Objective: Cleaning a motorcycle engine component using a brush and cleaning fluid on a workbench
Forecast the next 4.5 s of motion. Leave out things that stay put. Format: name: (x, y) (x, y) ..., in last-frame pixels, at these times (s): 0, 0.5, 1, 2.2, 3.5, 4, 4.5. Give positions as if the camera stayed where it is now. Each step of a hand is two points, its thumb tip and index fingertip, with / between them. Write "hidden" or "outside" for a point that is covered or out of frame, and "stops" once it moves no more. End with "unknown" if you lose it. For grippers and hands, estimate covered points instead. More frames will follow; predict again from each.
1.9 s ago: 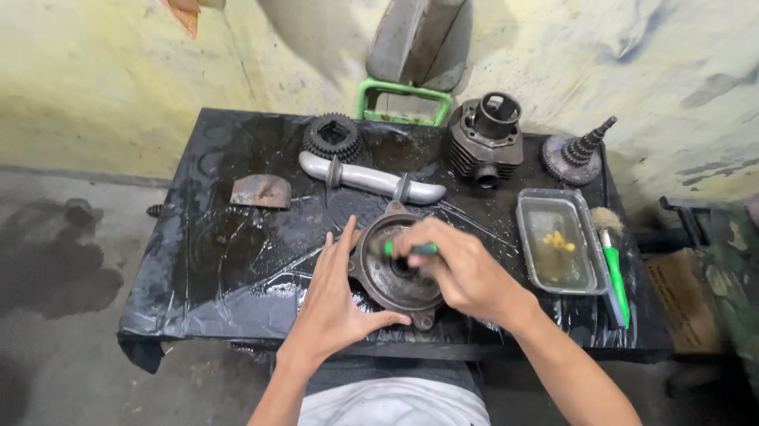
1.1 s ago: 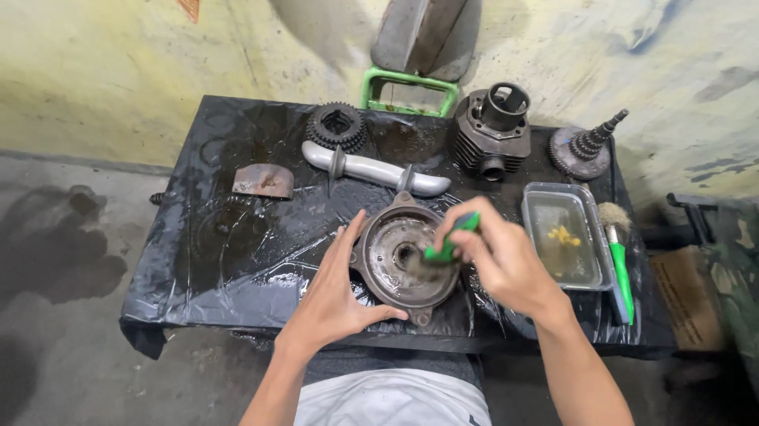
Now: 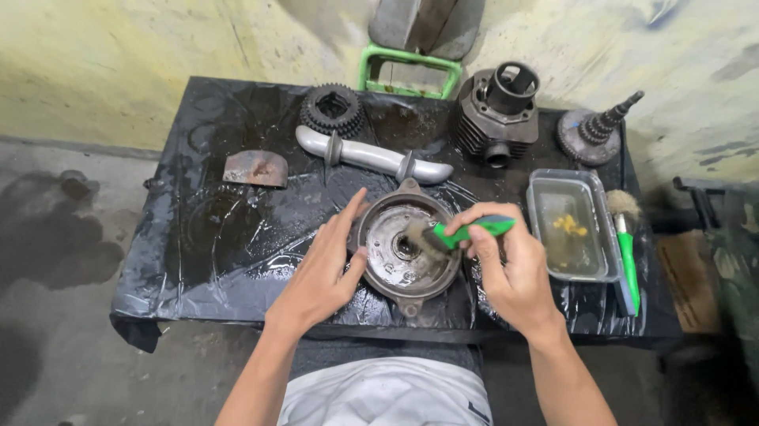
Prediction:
green-handled cleaning brush: (460, 233) (456, 236) (458, 235) (439, 247) (399, 254) (424, 237) (429, 208)
left hand: (364, 253)/(363, 188) (357, 248)/(365, 189) (360, 252)/(367, 192) (355, 245)/(368, 192) (348, 246)/(367, 192) stops
right hand: (475, 223)/(465, 220) (474, 228)/(468, 225) (470, 227)/(464, 226) (442, 247)/(432, 243) (402, 258)/(392, 257) (428, 236)/(415, 237) (432, 211)/(421, 210)

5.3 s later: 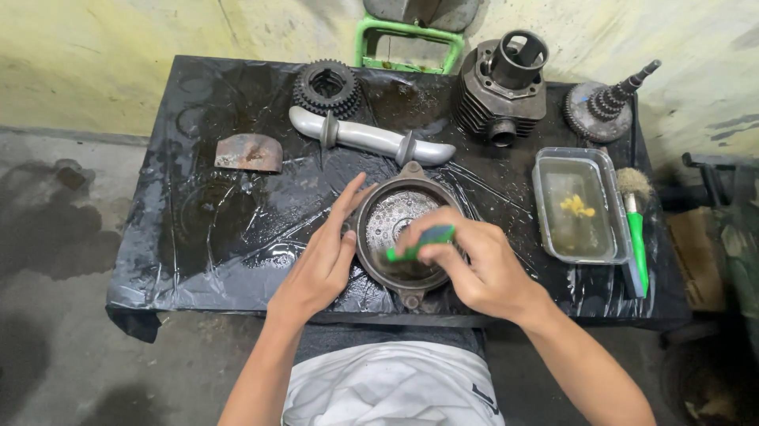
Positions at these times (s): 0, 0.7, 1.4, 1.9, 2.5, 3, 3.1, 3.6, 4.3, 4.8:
green-handled cleaning brush: (415, 246) (442, 196) (435, 199) (417, 231) (415, 209) (433, 242) (416, 219) (440, 233) (632, 186) (501, 207)
left hand: (347, 236)/(361, 174) (347, 234)/(361, 172) (346, 231)/(360, 170) (346, 235)/(355, 170) (339, 248)/(359, 181) (342, 233)/(353, 214) stops
right hand: (415, 247)/(401, 245) (441, 197)/(435, 190) (452, 205)/(433, 199) (431, 225)/(415, 232) (435, 207)/(416, 206) (443, 233)/(423, 241) (433, 218)/(413, 219) (442, 219)/(427, 219) (666, 159)/(665, 166) (526, 181)/(517, 180)

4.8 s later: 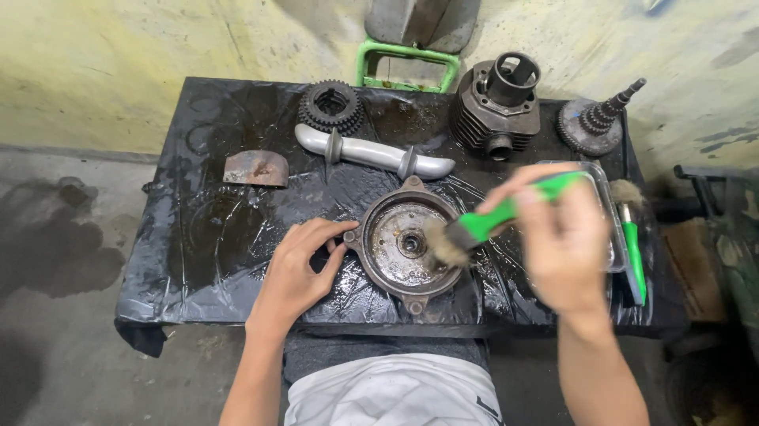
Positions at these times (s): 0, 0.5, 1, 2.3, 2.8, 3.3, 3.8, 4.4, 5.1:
green-handled cleaning brush: (498, 215) (458, 221) (427, 201) (456, 194) (475, 214) (480, 211) (502, 217) (494, 237) (476, 254)
right hand: (520, 191)/(512, 189) (459, 212)/(450, 211) (433, 205)/(424, 200) (464, 185)/(457, 185) (484, 211)/(470, 215) (494, 211)/(480, 209) (516, 209)/(502, 213) (507, 234)/(493, 234) (488, 240)/(483, 234)

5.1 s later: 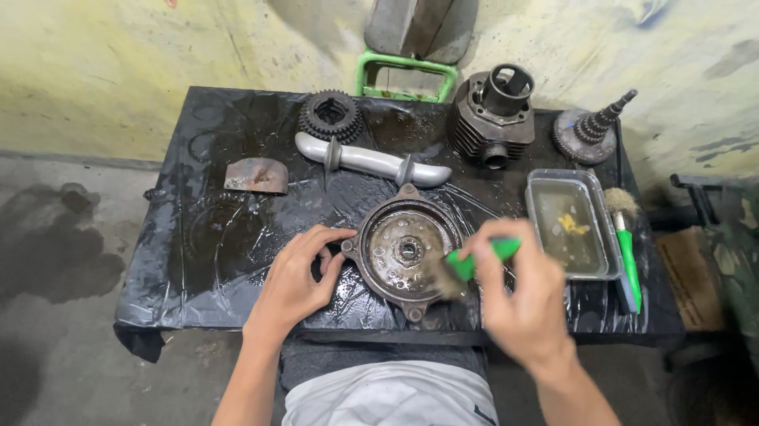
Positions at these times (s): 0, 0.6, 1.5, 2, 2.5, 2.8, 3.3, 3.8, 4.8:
green-handled cleaning brush: (472, 260) (449, 292) (441, 285) (369, 233) (383, 218) (423, 233) (427, 208) (398, 245) (438, 252)
left hand: (342, 255)/(356, 234) (340, 255)/(354, 233) (339, 254)/(353, 233) (334, 254)/(324, 235) (343, 251)/(320, 250) (338, 254)/(325, 246) stops
right hand: (483, 247)/(478, 242) (467, 291)/(448, 283) (455, 277)/(440, 277) (378, 232)/(371, 228) (386, 219)/(379, 218) (417, 228)/(412, 225) (423, 208)/(418, 207) (396, 241)/(384, 246) (449, 255)/(433, 256)

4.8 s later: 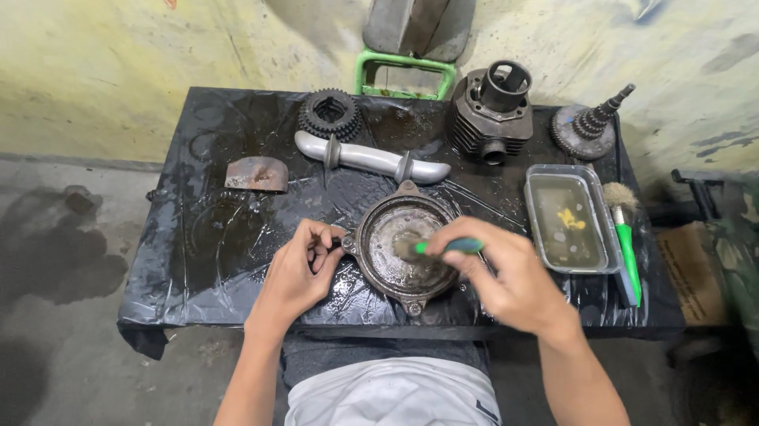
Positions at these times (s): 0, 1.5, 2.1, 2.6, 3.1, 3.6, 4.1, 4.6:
green-handled cleaning brush: (436, 247) (459, 230) (437, 242) (451, 232) (433, 210) (442, 233) (449, 212) (441, 218)
left hand: (339, 253)/(327, 247) (340, 253)/(327, 251) (339, 252)/(326, 252) (339, 254)/(326, 254) (336, 254)/(327, 252) (344, 249)/(357, 226) (376, 185)/(385, 176) (404, 184)/(413, 180)
right hand: (447, 249)/(432, 251) (461, 217)/(449, 221) (441, 237)/(426, 243) (453, 224)/(444, 234) (439, 204)/(424, 209) (442, 226)/(429, 237) (451, 205)/(438, 212) (450, 211)/(436, 219)

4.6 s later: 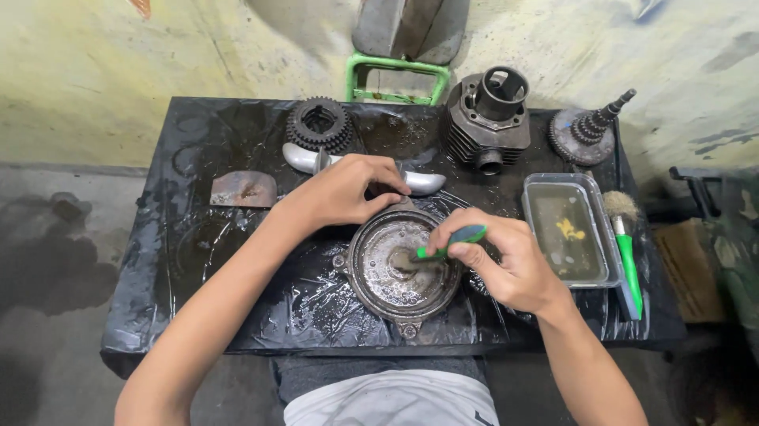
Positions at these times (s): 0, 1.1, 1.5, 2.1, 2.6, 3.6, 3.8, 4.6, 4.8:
green-handled cleaning brush: (439, 246) (418, 246) (424, 239) (421, 218) (401, 238) (412, 245) (404, 222) (420, 236) (414, 229)
right hand: (448, 239)/(433, 246) (423, 241)/(410, 248) (423, 230)/(410, 242) (420, 203)/(408, 215) (403, 224)/(390, 235) (408, 236)/(399, 248) (406, 216)/(391, 223) (421, 213)/(407, 227) (420, 214)/(402, 229)

